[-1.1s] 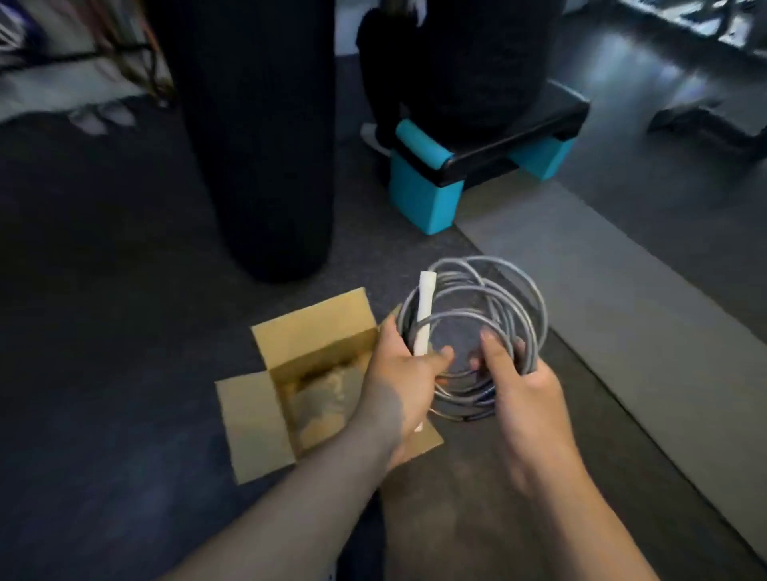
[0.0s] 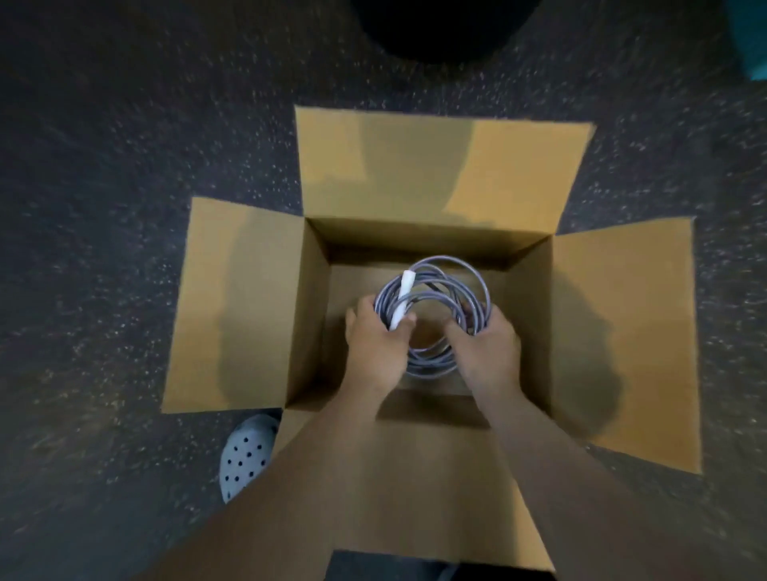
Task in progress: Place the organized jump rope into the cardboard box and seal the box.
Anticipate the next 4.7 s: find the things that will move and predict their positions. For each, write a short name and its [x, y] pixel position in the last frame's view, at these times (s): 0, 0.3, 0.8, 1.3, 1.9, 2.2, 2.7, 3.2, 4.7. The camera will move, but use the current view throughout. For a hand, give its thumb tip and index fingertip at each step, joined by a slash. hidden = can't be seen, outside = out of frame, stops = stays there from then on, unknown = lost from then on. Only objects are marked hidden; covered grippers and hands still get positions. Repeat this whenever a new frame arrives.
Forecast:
coiled gray jump rope with white handle: [431, 317] [411, 318] [413, 318] [413, 318] [413, 318] [413, 318] [413, 318] [413, 318] hidden
left hand: [413, 316]/[393, 303] [395, 319]/[375, 301] [364, 301]/[310, 261] [267, 282]/[202, 260] [366, 340]/[369, 273] [373, 344]/[379, 273] [461, 407]/[435, 280] [385, 526]/[471, 430] [397, 332]/[402, 296]
right hand: [445, 322]/[457, 318] [424, 323]/[452, 299] [455, 311]/[503, 261] [545, 314]/[649, 238] [466, 352]/[460, 295] [461, 358]/[453, 294] [430, 226]/[433, 151] [429, 206]/[447, 123] [445, 344]/[439, 301]

